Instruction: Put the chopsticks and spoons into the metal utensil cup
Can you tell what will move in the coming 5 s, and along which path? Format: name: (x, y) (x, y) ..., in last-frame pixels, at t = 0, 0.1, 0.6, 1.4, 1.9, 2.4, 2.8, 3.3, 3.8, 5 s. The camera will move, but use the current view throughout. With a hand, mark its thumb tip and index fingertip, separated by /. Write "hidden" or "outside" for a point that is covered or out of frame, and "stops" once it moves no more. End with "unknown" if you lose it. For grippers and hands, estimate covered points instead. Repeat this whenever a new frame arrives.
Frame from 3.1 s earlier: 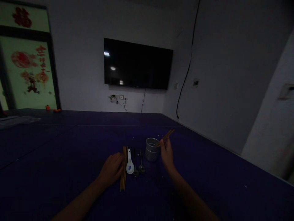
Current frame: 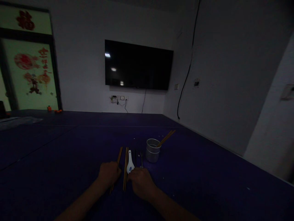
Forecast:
pair of wooden chopsticks: (117, 168) (117, 167) (116, 167) (141, 163) (155, 159) (173, 143) (168, 141) (161, 138) stops
left hand: (118, 169)/(116, 172) (117, 169)/(115, 172) (116, 169)/(115, 171) (127, 171)/(127, 175) (127, 170)/(126, 172) (125, 166)/(125, 169) (124, 166)/(125, 168) (125, 166)/(126, 167) (125, 167)/(124, 171) (124, 174)/(120, 178)
right hand: (133, 182)/(127, 182) (134, 182)/(127, 182) (133, 183)/(126, 182) (135, 165)/(133, 159) (154, 151)/(148, 158) (171, 138)/(165, 143) (161, 140)/(160, 146) (160, 142)/(162, 142) (162, 142)/(165, 141) (132, 169)/(128, 170)

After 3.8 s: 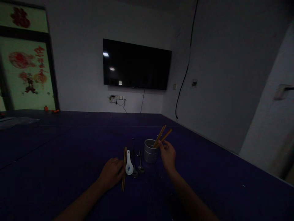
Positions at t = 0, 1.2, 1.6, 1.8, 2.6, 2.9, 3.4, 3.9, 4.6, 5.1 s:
pair of wooden chopsticks: (124, 168) (119, 167) (116, 165) (115, 165) (115, 165) (115, 165) (114, 164) (133, 160) (175, 145) (164, 140)
left hand: (123, 167)/(123, 170) (123, 174)/(118, 178) (118, 165)/(113, 173) (117, 166)/(113, 172) (116, 165)/(113, 170) (116, 166)/(113, 170) (115, 167)/(113, 171) (125, 171)/(124, 175) (124, 165)/(122, 169) (126, 165)/(124, 170)
right hand: (160, 141)/(163, 140) (131, 169)/(127, 170) (131, 169)/(127, 169) (131, 169)/(127, 169) (131, 169)/(127, 170) (130, 169)/(126, 170) (131, 170)/(126, 170) (130, 166)/(129, 162) (171, 140)/(164, 143) (157, 141)/(157, 147)

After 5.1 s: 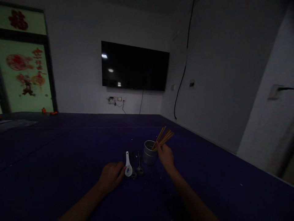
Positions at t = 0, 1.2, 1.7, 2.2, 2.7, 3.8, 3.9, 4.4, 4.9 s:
white ceramic spoon: (128, 166) (128, 166) (128, 166) (128, 164) (131, 166) (154, 146) (153, 147) stops
left hand: (125, 167)/(123, 172) (125, 169)/(122, 174) (126, 177)/(127, 175) (125, 173)/(125, 177) (128, 179)/(132, 177) (130, 178)/(133, 175) (131, 178)/(133, 176) (131, 178)/(131, 179) (131, 178)/(130, 180)
right hand: (156, 142)/(156, 148) (161, 143)/(165, 147) (124, 182)/(128, 189) (129, 172)/(132, 181) (136, 158)/(135, 169) (154, 146)/(154, 146) (153, 146)/(154, 146) (152, 148)/(153, 150) (150, 147)/(153, 150)

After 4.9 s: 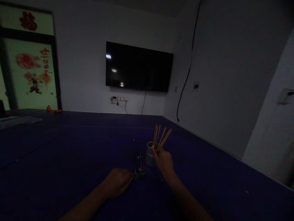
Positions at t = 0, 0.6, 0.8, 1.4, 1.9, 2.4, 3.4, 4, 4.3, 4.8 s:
left hand: (132, 178)/(131, 181) (132, 179)/(130, 182) (132, 179)/(130, 182) (132, 180)/(130, 183) (131, 179)/(130, 182) (131, 180)/(131, 182) (131, 181)/(131, 182) (130, 180)/(131, 182) (130, 180)/(130, 182) (133, 185)/(129, 182)
right hand: (152, 148)/(155, 151) (152, 149)/(157, 152) (152, 149)/(157, 152) (152, 149)/(157, 152) (152, 149)/(156, 152) (153, 148)/(156, 151) (153, 148)/(155, 152) (150, 153)/(150, 156) (135, 167)/(138, 172) (136, 172)/(137, 175)

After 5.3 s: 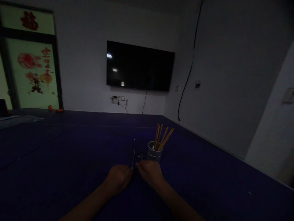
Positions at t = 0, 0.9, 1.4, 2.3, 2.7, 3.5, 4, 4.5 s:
metal spoon: (132, 165) (167, 159) (170, 148) (159, 148) hidden hidden hidden hidden
metal spoon: (142, 157) (142, 157) (142, 157) (142, 157) (142, 157) (142, 157) (142, 164) (136, 164)
right hand: (137, 164)/(140, 169) (160, 154)/(152, 156) (170, 145)/(164, 150) (158, 146)/(157, 153) (163, 145)/(159, 147) (150, 154)/(150, 153) (139, 169)/(145, 170) (139, 167)/(141, 171)

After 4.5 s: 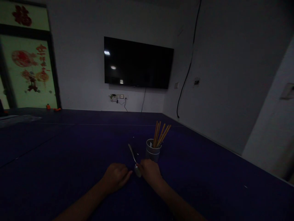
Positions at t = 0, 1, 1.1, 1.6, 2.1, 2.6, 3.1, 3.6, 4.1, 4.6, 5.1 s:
white ceramic spoon: (151, 145) (151, 145) (151, 145) (151, 145) (151, 145) (151, 145) (151, 145) (152, 146) (152, 146) (133, 158) (127, 155)
metal spoon: (135, 161) (138, 163) (139, 163) (155, 146) (154, 145) hidden hidden hidden hidden hidden hidden
metal utensil cup: (153, 151) (153, 151) (153, 151) (153, 151) (153, 151) (153, 151) (153, 151) (153, 150) (152, 151) (135, 160) (135, 160)
left hand: (131, 171)/(125, 176) (129, 171)/(133, 163) (129, 168)/(131, 160) (129, 168)/(129, 169) (129, 168)/(127, 172) (129, 168)/(127, 172) (130, 169)/(126, 174) (129, 169)/(127, 174) (130, 171)/(127, 176) (129, 173)/(126, 176) (134, 174)/(132, 157)
right hand: (138, 164)/(141, 168) (134, 171)/(130, 172) (142, 167)/(137, 167) (156, 148)/(153, 145) (152, 145)/(154, 146) (151, 147)/(152, 146) (164, 145)/(169, 139) (147, 150)/(160, 141) (147, 151)/(155, 144) (132, 167)/(137, 150) (130, 168)/(137, 149)

